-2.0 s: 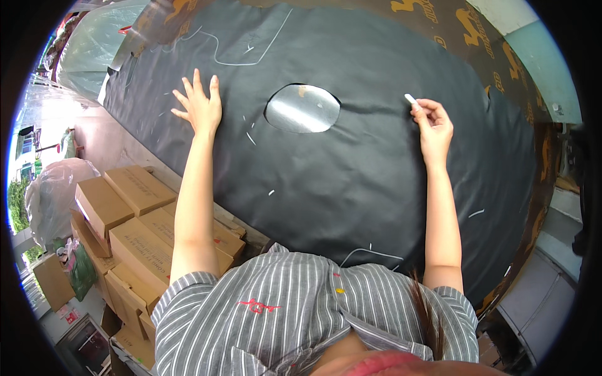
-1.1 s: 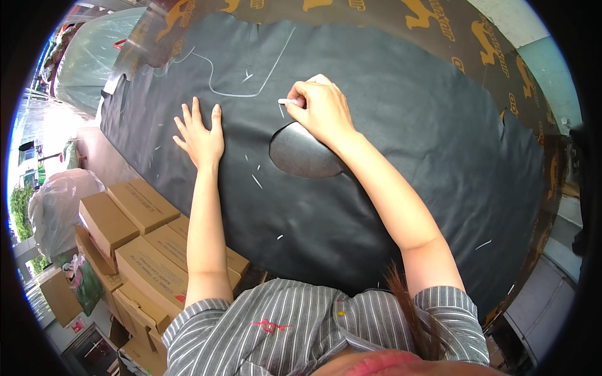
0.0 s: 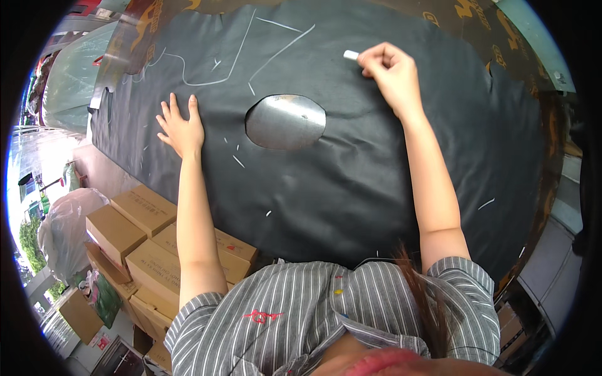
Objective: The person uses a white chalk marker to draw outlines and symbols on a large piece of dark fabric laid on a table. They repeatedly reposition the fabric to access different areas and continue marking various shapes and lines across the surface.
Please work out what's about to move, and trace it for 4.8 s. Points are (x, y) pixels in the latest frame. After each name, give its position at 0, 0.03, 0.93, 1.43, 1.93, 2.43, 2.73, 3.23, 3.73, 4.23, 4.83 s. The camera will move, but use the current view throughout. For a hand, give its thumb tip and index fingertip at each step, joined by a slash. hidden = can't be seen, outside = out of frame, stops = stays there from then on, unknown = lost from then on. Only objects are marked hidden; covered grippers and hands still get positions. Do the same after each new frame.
white chalk marker: (353, 55) (347, 69) (348, 108) (408, 100) (419, 61) (461, 52) (474, 72) (496, 91) (489, 90) (492, 147) (410, 136)
right hand: (360, 56)/(360, 58) (356, 72)/(357, 73) (351, 109)/(355, 107) (409, 104)/(412, 105) (423, 67)/(425, 67) (458, 54)/(461, 56) (470, 73)/(473, 75) (498, 92)/(498, 93) (496, 96)/(494, 95) (494, 150)/(494, 145) (409, 138)/(414, 139)

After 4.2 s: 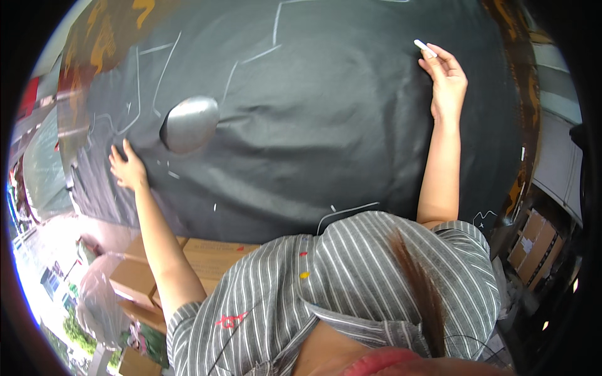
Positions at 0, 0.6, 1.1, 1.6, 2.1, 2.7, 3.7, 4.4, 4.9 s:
white chalk marker: (425, 48) (311, 79) (368, 77) (424, 68) (431, 59) (406, 91) (469, 55) (428, 18) (450, 7)
large dark leather-like fabric: (280, 132) (280, 132) (280, 132) (280, 132) (280, 132) (280, 132) (370, 127) (401, 111) (401, 111)
left hand: (125, 140)/(111, 146) (127, 134)/(113, 141) (130, 129)/(114, 136) (136, 148)/(122, 146) (160, 166)/(139, 162) (141, 168)/(127, 166) (258, 71)/(225, 55) unknown
right hand: (428, 50)/(428, 46) (310, 81)/(319, 80) (369, 80)/(373, 75) (429, 76)/(424, 70) (437, 63)/(429, 58) (416, 91)/(403, 91) (470, 58)/(470, 56) (428, 20)/(429, 20) (454, 9)/(455, 9)

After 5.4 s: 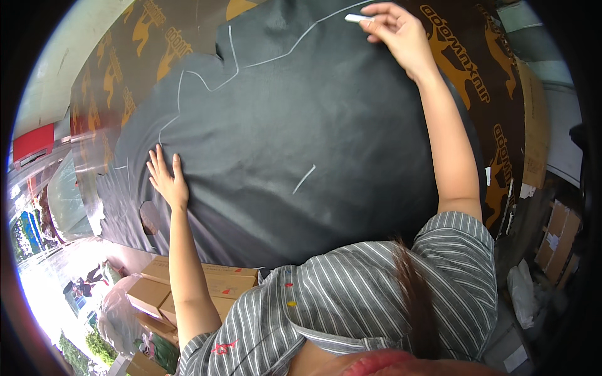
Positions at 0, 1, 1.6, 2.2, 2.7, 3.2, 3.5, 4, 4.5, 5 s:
white chalk marker: (358, 19) (342, 80) (370, 91) (363, 86) (351, 88) (338, 95) (349, 26) (339, 29) (397, 6) outside
right hand: (364, 23)/(364, 20) (343, 82)/(352, 84) (375, 91)/(380, 93) (368, 92)/(373, 92) (355, 95)/(362, 94) (341, 98)/(348, 98) (354, 23)/(355, 28) (341, 33)/(348, 31) (406, 7)/(401, 10) outside

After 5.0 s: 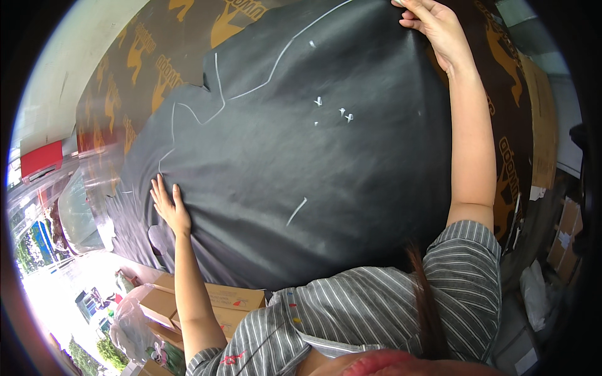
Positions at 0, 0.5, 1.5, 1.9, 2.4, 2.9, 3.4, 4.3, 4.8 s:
white chalk marker: (398, 2) (401, 45) (394, 150) (391, 147) (511, 183) (497, 183) (486, 175) (379, 220) (396, 199)
large dark leather-like fabric: (249, 205) (249, 205) (249, 205) (249, 205) (249, 205) (249, 205) (249, 205) (274, 223) (261, 233)
right hand: outside/(394, 2) outside/(415, 0) (393, 155)/(404, 158) (388, 147)/(397, 151) (512, 193)/(512, 187) (501, 188)/(501, 182) (486, 179)/(488, 174) (382, 229)/(381, 220) (403, 206)/(401, 199)

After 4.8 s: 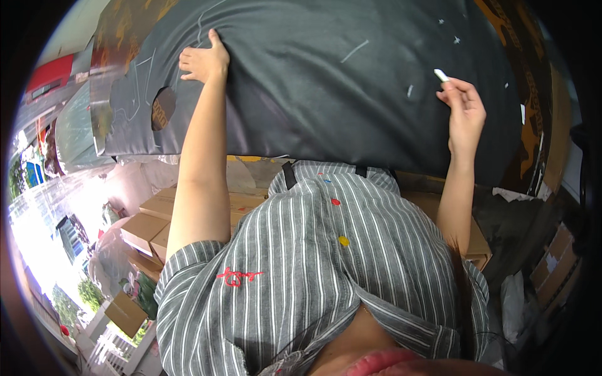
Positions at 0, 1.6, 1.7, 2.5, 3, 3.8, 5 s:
white chalk marker: (442, 76) outside outside outside (282, 13) (202, 19) (177, 129)
large dark leather-like fabric: (292, 94) (267, 104) (267, 95) (257, 75) (241, 78) (249, 54) (243, 46)
left hand: (214, 31)/(185, 52) (139, 67)/(129, 70) (139, 59)/(129, 62) (125, 49)/(121, 47) (125, 117)/(114, 117) (116, 68)/(106, 69) (99, 136)/(102, 139)
right hand: (449, 82)/(446, 79) outside outside (234, 1)/outside (275, 8)/outside (201, 19)/(207, 16) (177, 129)/(183, 126)

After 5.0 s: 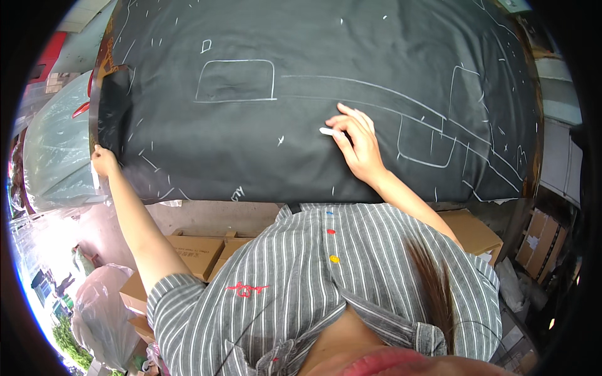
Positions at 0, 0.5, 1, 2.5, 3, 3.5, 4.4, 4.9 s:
white chalk marker: (329, 132) (368, 58) (401, 49) (398, 144) (516, 183) (536, 141) (519, 119) (516, 131)
left hand: (99, 139)/(100, 146) (210, 95)/(186, 86) (207, 94)/(187, 85) (199, 96)/(181, 86) (249, 82)/(242, 69) (472, 165)/(474, 157) (490, 185)/(487, 179) (488, 177)/(484, 173)
right hand: (335, 131)/(338, 131) (366, 63)/(369, 60) (403, 54)/(400, 53) (400, 148)/(401, 146) (517, 187)/(514, 182) (539, 145)/(535, 142) (523, 121)/(519, 119) (518, 132)/(516, 128)

